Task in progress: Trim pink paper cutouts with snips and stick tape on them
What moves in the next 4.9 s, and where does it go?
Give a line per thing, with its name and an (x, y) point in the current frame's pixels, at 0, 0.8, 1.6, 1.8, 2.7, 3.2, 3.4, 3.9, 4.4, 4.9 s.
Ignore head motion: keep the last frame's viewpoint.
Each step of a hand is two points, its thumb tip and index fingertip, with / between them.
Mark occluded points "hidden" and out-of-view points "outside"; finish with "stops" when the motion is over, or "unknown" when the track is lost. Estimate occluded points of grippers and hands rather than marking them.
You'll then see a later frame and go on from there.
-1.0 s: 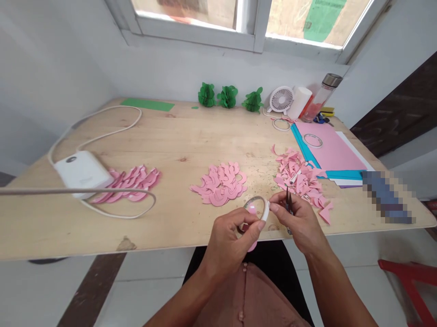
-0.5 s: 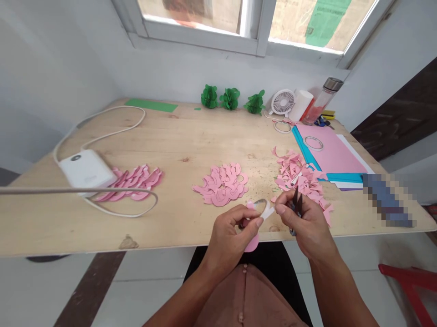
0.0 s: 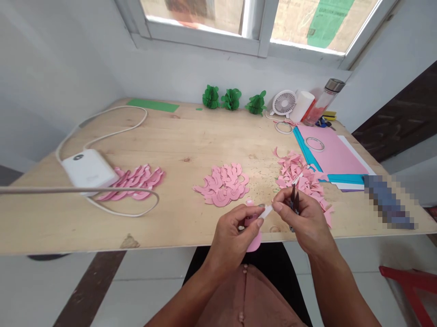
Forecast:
black thread snips: (294, 203) (287, 222) (279, 219) (279, 217) (275, 208) stops
right hand: (273, 202)/(277, 208) (282, 205)/(268, 206) (278, 207)/(263, 218) (279, 206)/(264, 220) (277, 209)/(265, 219) (276, 212)/(267, 223) stops

